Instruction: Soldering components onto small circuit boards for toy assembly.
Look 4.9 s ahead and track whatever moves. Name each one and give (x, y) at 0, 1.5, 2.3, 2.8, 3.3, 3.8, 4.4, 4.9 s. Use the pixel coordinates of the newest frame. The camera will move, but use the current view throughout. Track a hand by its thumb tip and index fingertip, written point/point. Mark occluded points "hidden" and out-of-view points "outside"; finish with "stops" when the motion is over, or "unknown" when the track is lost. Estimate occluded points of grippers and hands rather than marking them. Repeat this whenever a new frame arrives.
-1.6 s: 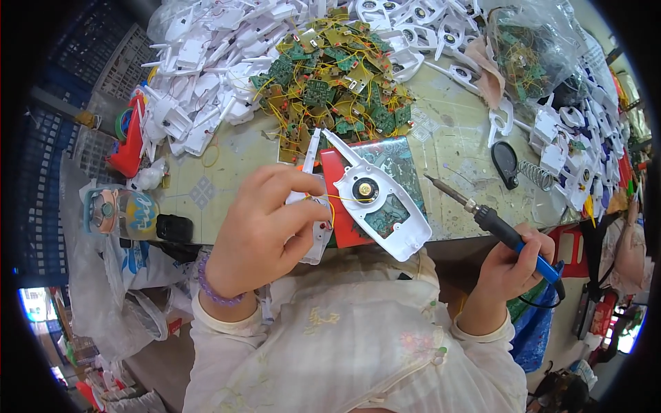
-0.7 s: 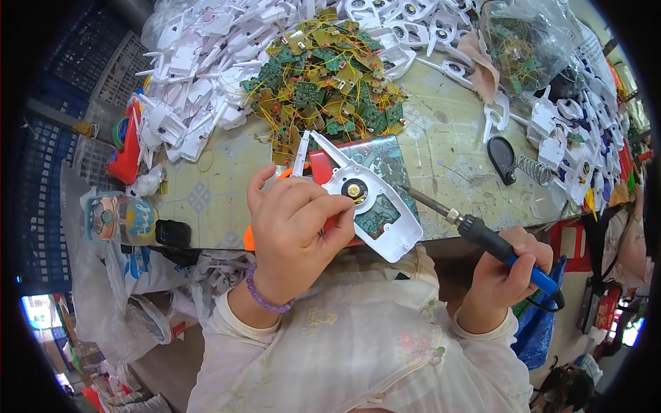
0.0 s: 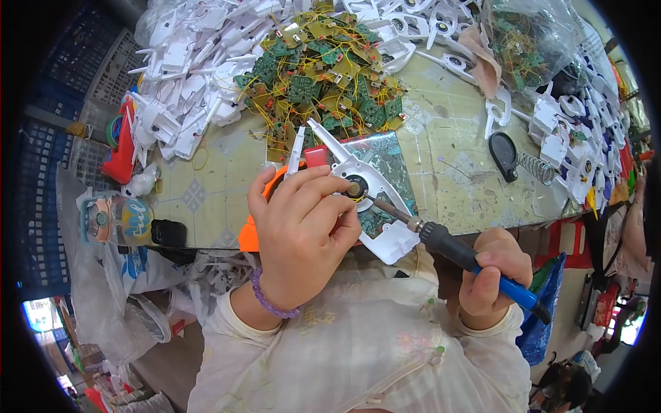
blue and black soldering iron: (454, 249) (575, 217) (540, 172) stops
white toy front shell with speaker: (370, 202) (363, 202) (355, 204) (323, 217) (291, 221) (250, 202) (180, 256) hidden
white toy back shell: (293, 169) (293, 169) (293, 169) (293, 227) (288, 228) (270, 190) (193, 252) hidden
green circuit board with yellow wires: hidden hidden (300, 200) (301, 195) (287, 210) hidden hidden hidden
left hand: (341, 208)/(344, 209) (311, 193)/(310, 180) (284, 214)/(284, 193) (285, 204)/(286, 180) (294, 186)/(298, 156) (201, 182)/(235, 163) (161, 240)/(172, 210) (215, 275)/(223, 280)
right hand: (471, 270)/(480, 258) (591, 219)/(585, 221) (387, 216)/(408, 204) (351, 244)/(353, 255) (317, 277)/(308, 281) (276, 276)/(261, 268) (287, 305)/(267, 303) (319, 291)/(307, 290)

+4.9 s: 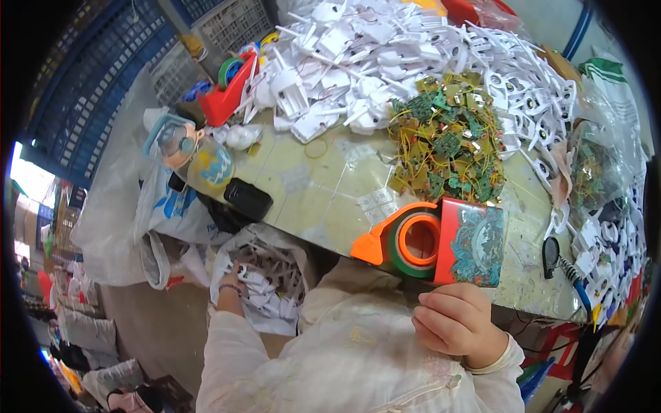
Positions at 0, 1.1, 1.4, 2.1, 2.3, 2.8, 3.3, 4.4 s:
white toy back shell: hidden (354, 136) (414, 186) (397, 242) (411, 235) (414, 236) (414, 236) (421, 219)
white toy front shell with speaker: (541, 170) (541, 170) (541, 170) (541, 170) (541, 170) (542, 168) (547, 139) (520, 242)
left hand: (242, 252)/(246, 259) (307, 115)/(302, 102) (354, 244)/(381, 236) (384, 175)/(394, 169) (403, 178)/(414, 160) (364, 209)/(373, 174) (385, 220)/(396, 190) (427, 248)/(429, 237)
right hand: (414, 312)/(418, 308) (443, 313)/(452, 309) (445, 313)/(454, 310) (461, 261)/(472, 246) (517, 187)/(520, 179) (538, 171)/(541, 167) (543, 151)/(548, 142) (485, 170)/(493, 162)

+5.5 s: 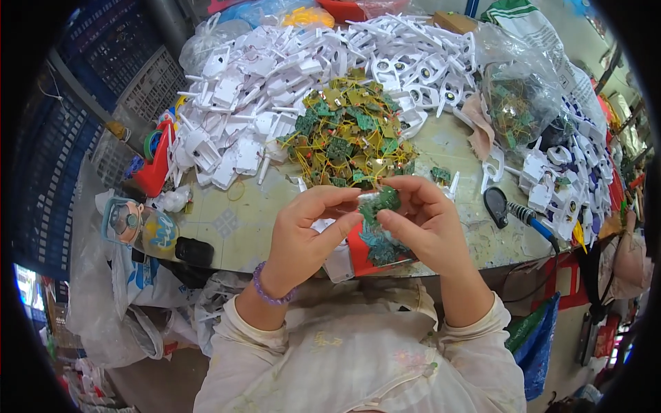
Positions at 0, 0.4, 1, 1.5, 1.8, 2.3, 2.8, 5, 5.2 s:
blue and black soldering iron: (526, 216) (526, 216) (526, 216) (526, 216) (526, 216) (529, 216) (564, 265) (414, 305) (417, 304)
green circuit board with yellow wires: (384, 201) (381, 230) (373, 227) (374, 227) (378, 228) (377, 229) (378, 230) hidden hidden
left hand: (354, 220)/(354, 189) (319, 251)/(310, 249) (349, 241)/(351, 230) (357, 243)/(354, 235) (354, 244)/(356, 236) (356, 249)/(355, 245) (355, 251)/(355, 247) unknown
right hand: (382, 215)/(383, 181) (397, 230)/(404, 221) (381, 237)/(381, 224) (383, 237)/(386, 226) (420, 232)/(429, 216) (531, 229)/(552, 231) (574, 291)/(582, 286) (413, 344)/(429, 334) (415, 348)/(434, 334)

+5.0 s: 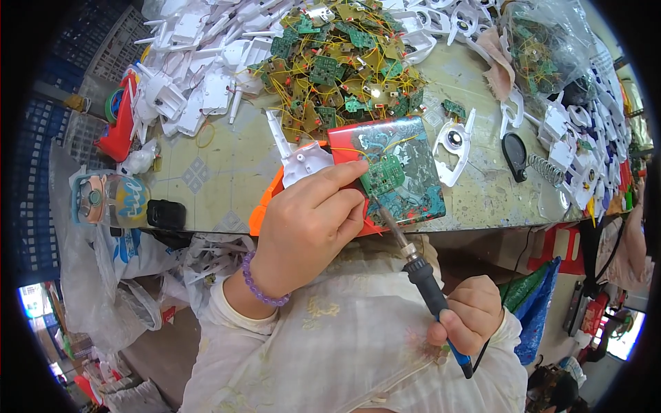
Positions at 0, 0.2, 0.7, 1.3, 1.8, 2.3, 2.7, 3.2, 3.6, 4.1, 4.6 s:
blue and black soldering iron: (428, 287) (431, 285) (490, 264) (486, 259) (470, 270) (447, 271) (445, 270) (468, 270) (585, 239) (556, 178) (570, 182)
green circuit board with yellow wires: hidden hidden (382, 175) (382, 175) (379, 179) (380, 178) (382, 178) (380, 177) (387, 175) (386, 169) (345, 165)
right hand: (420, 324)/(441, 317) (422, 328)/(447, 316) (503, 311)/(509, 291) (491, 299)/(504, 282) (486, 319)/(492, 296) (442, 310)/(459, 298) (440, 308)/(455, 298) (463, 320)/(484, 302) (595, 267)/(590, 268) (549, 178)/(557, 188) (371, 188)/(382, 104)

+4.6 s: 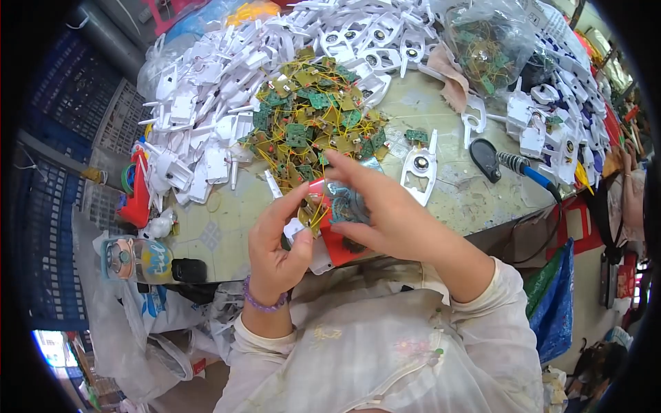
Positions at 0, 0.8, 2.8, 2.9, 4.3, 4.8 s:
blue and black soldering iron: (521, 167) (521, 167) (431, 246) (431, 245) (413, 241) (459, 240)
white toy front shell with speaker: (418, 174) (418, 174) (372, 222) (372, 222) (367, 222) (366, 223)
left hand: (300, 233)/(297, 188) (312, 239)/(300, 205) (347, 223)/(345, 224) stops
right hand: (342, 225)/(334, 159) (335, 233)/(312, 228) (496, 294)/(495, 266) (495, 290)/(493, 264) (453, 273)/(461, 261) (515, 277)/(513, 255)

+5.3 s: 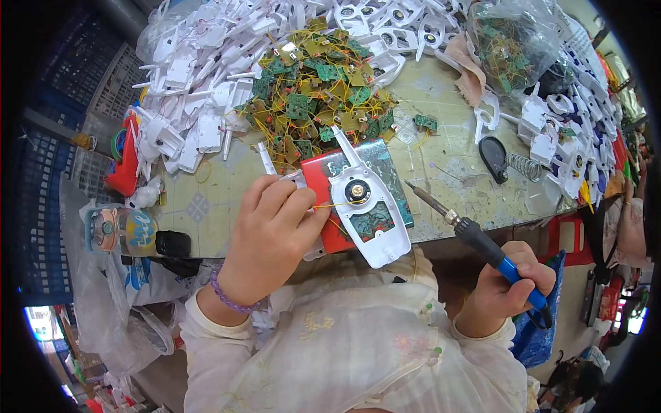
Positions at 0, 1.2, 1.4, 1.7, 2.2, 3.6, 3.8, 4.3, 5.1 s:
blue and black soldering iron: (479, 242) (465, 242) (458, 246) (441, 248) (436, 246) (431, 229) (430, 228) (457, 224) (575, 220)
left hand: (309, 226)/(316, 213) (335, 212)/(332, 208) (338, 210)/(334, 209) (342, 215)/(340, 215) (343, 215)/(340, 216) (346, 213)/(342, 215) (346, 213)/(343, 215) (345, 213)/(342, 215) (344, 208)/(340, 208)
right hand: (524, 288)/(523, 265) (513, 287)/(512, 266) (503, 298)/(504, 271) (480, 299)/(486, 272) (469, 299)/(478, 272) (452, 267)/(469, 252) (452, 269)/(466, 252) (495, 265)/(504, 248) (601, 242)/(594, 244)

